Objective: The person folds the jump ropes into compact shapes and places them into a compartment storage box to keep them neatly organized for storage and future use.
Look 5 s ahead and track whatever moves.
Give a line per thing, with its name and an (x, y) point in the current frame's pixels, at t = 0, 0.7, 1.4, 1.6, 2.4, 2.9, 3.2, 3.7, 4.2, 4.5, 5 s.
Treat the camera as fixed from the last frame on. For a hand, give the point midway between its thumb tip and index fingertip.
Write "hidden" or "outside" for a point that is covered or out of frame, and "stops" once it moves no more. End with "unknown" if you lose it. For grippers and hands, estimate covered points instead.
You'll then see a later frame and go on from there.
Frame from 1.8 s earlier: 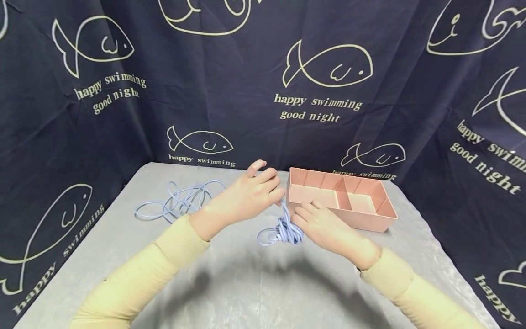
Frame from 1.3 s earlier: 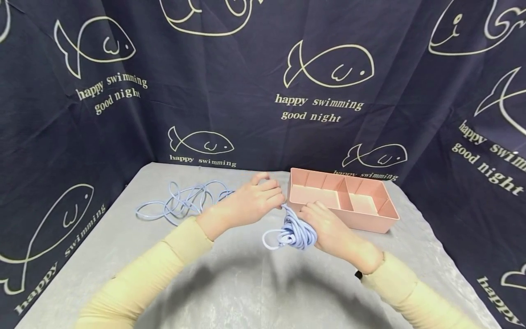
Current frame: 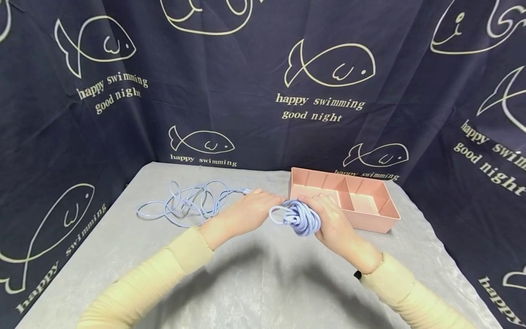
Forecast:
light blue jump rope: (302, 218) (300, 215) (297, 217) (296, 216) (296, 224) (300, 222) (299, 223) (294, 230) stops
left hand: (287, 206) (283, 211) (281, 210) (281, 211) (285, 222) (290, 214) (287, 213) (282, 213) (279, 207) (279, 205) (269, 212)
right hand: (311, 206) (315, 202) (311, 205) (311, 204) (309, 209) (313, 206) (312, 208) (308, 215) stops

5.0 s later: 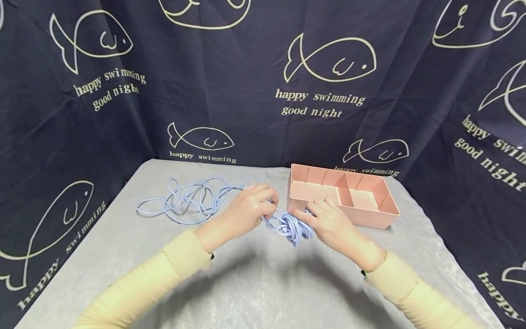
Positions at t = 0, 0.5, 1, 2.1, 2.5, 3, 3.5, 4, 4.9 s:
light blue jump rope: (295, 228) (297, 226) (316, 205) (366, 168) (371, 175) (377, 185) (376, 187) (363, 185) (360, 186)
left hand: (268, 209) (261, 205) (278, 210) (269, 172) (266, 176) (260, 185) (260, 187) (262, 187) (269, 192)
right hand: (306, 214) (313, 213) (329, 200) (386, 176) (388, 184) (395, 197) (391, 198) (377, 194) (380, 189)

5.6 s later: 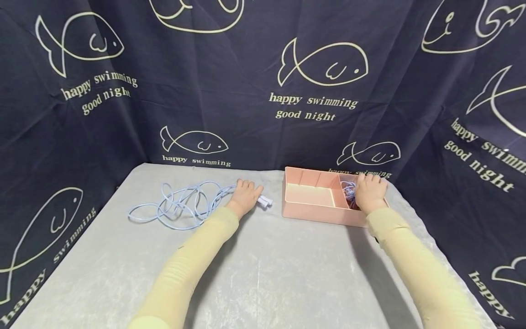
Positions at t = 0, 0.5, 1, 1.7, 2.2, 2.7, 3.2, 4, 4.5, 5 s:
light blue jump rope: (350, 193) (354, 194) (360, 197) stops
light blue jump rope: (189, 204) (189, 203) (189, 204) (194, 209) (196, 209) (199, 209) (200, 209) (198, 209) (204, 209) (211, 210)
left hand: (262, 191) (267, 186) (269, 177) (282, 188) (280, 198) (281, 209) (286, 210) (274, 202) (255, 206) (256, 221)
right hand: (368, 184) (352, 170) (323, 169) (296, 193) (296, 203) (299, 206) (295, 208) (310, 198) (330, 192) (342, 182)

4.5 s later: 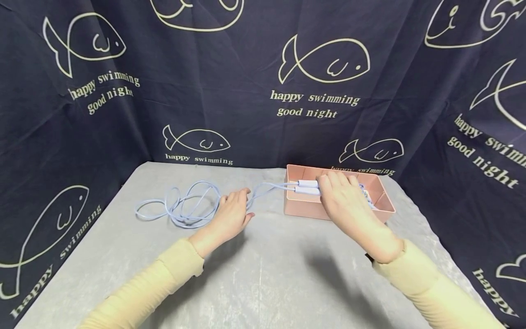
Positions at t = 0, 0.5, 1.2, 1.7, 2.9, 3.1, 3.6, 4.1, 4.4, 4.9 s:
light blue jump rope: (204, 207) (211, 208) (225, 200) (279, 210) (282, 205) (284, 198) (284, 190) (292, 192) (287, 190) (264, 221)
left hand: (257, 204) (257, 219) (279, 224) (287, 198) (270, 183) (264, 181) (266, 195) (284, 211) (292, 207) (278, 163)
right hand: (330, 189) (343, 179) (324, 190) (307, 193) (305, 195) (312, 189) (323, 179) (320, 175) (314, 181) (301, 201)

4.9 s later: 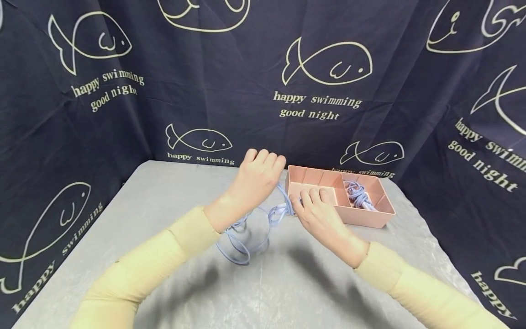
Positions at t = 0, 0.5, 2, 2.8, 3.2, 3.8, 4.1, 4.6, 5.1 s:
light blue jump rope: (267, 220) (269, 224) (301, 177) (270, 214) (267, 229) (274, 226) (281, 207) (297, 178) (302, 171)
left hand: (281, 163) (275, 164) (292, 212) (273, 173) (264, 166) (263, 172) (266, 183) (271, 203) (276, 208)
right hand: (304, 201) (300, 208) (325, 172) (295, 202) (289, 215) (293, 210) (295, 202) (306, 179) (322, 171)

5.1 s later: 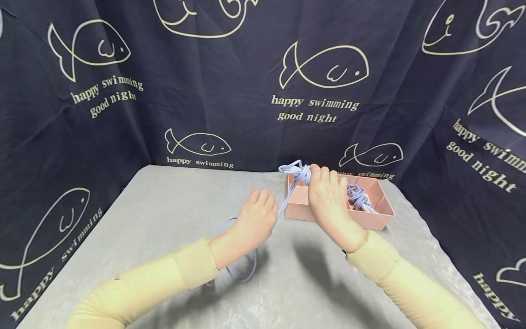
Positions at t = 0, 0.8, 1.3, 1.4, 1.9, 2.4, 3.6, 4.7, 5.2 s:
light blue jump rope: (300, 174) (288, 201) (269, 230) (269, 229) (273, 231) (283, 207) (299, 180) (279, 218) (276, 226)
left hand: (275, 210) (279, 184) (271, 170) (268, 169) (265, 171) (272, 186) (285, 206) (266, 171) (267, 174)
right hand: (319, 173) (307, 196) (294, 216) (294, 217) (292, 216) (303, 200) (320, 176) (297, 208) (292, 211)

